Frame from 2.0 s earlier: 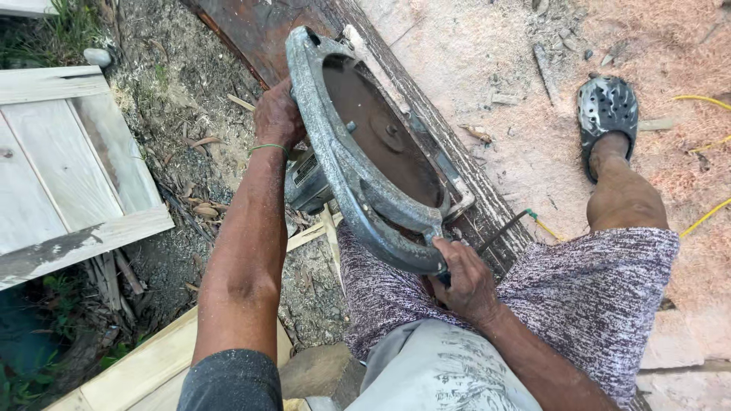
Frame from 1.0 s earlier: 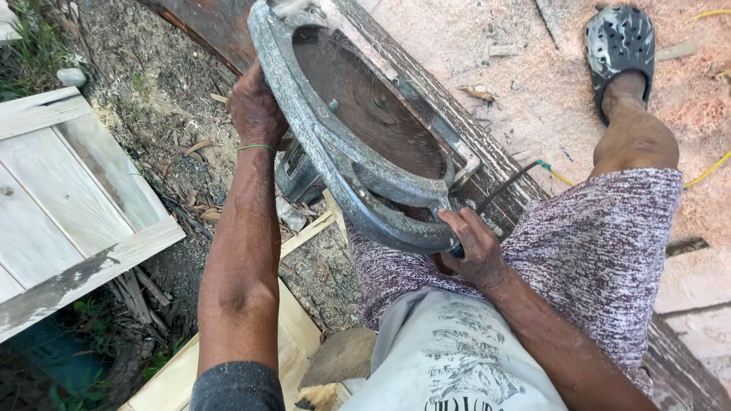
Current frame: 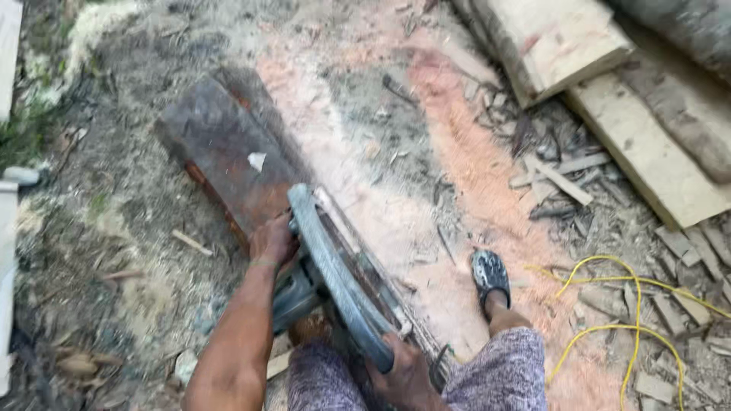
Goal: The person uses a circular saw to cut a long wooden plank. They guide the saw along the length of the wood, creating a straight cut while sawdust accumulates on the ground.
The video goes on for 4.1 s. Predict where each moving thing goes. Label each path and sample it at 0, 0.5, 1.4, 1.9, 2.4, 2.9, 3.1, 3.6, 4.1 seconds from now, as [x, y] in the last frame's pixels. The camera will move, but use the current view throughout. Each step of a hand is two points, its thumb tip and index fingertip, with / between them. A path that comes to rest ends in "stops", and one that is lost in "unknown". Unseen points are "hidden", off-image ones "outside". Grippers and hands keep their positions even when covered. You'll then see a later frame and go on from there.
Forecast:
large grey circular saw: [333, 280] [327, 253] [332, 249] stops
left hand: [297, 229]/[299, 207] [297, 223]/[296, 209] [297, 217]/[295, 204] [297, 220]/[295, 207] [298, 218]/[297, 209] [298, 218]/[296, 205] [296, 216]/[292, 205] stops
right hand: [367, 353]/[380, 332] [359, 338]/[370, 325] [358, 335]/[368, 320] [362, 335]/[371, 315] [356, 331]/[366, 315] [356, 334]/[366, 315] [358, 334]/[367, 315] stops

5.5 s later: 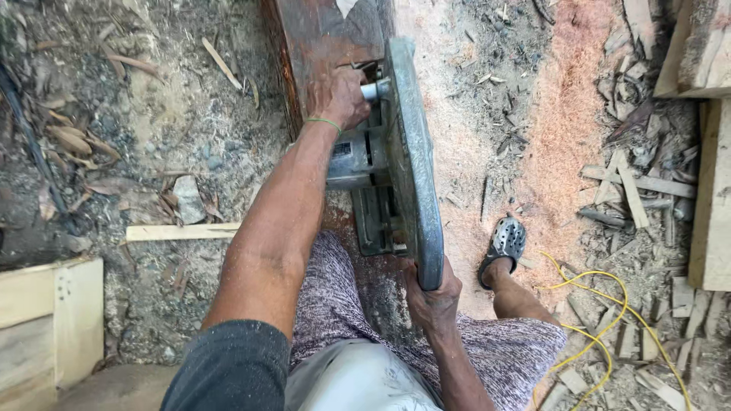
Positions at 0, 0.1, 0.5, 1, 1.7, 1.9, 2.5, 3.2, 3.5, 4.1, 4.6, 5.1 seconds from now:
large grey circular saw: [391, 162] [393, 163] [392, 165] [393, 150] [402, 152] [403, 153] [407, 151] [406, 161] [398, 175] [406, 174] [400, 173] [418, 168]
left hand: [360, 103]/[355, 98] [359, 107]/[358, 97] [357, 106]/[359, 93] [353, 98]/[357, 78] [372, 67]/[364, 66] [367, 69]/[358, 75] [371, 68]/[367, 68] [365, 101]/[366, 84] [352, 114]/[354, 103] [381, 121]/[379, 94] [377, 118]/[371, 110] [379, 117]/[377, 108]
right hand: [407, 264]/[416, 261] [408, 263]/[416, 255] [413, 261]/[418, 255] [418, 264]/[423, 250] [396, 280]/[410, 263] [398, 280]/[415, 262] [399, 278]/[414, 258] [409, 276]/[423, 259] [412, 286]/[431, 268] [423, 284]/[453, 265] [422, 283]/[444, 279] [428, 277]/[455, 272]

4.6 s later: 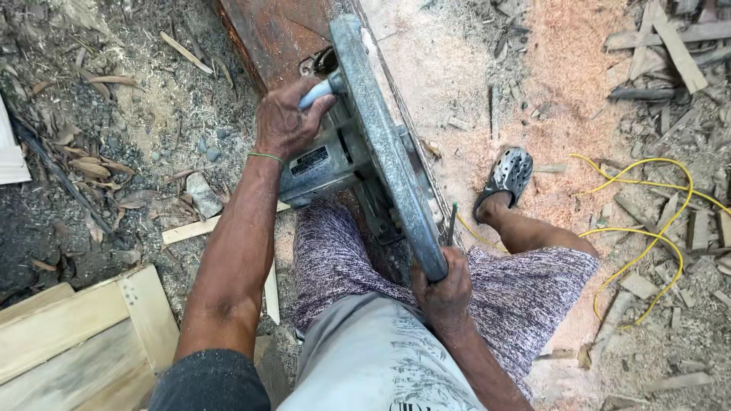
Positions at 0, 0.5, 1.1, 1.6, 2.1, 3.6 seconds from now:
large grey circular saw: [368, 151] [386, 140] [389, 131] [386, 138] [367, 150] [370, 142]
left hand: [330, 93]/[322, 83] [333, 89]/[328, 78] [324, 91]/[317, 89] [324, 91]/[315, 87] [329, 119]/[318, 117] [317, 89]/[325, 92]
right hand: [413, 258]/[433, 251] [416, 254]/[442, 244] [428, 258]/[444, 253] [411, 270]/[443, 247] [424, 277]/[439, 265] [406, 273]/[422, 248]

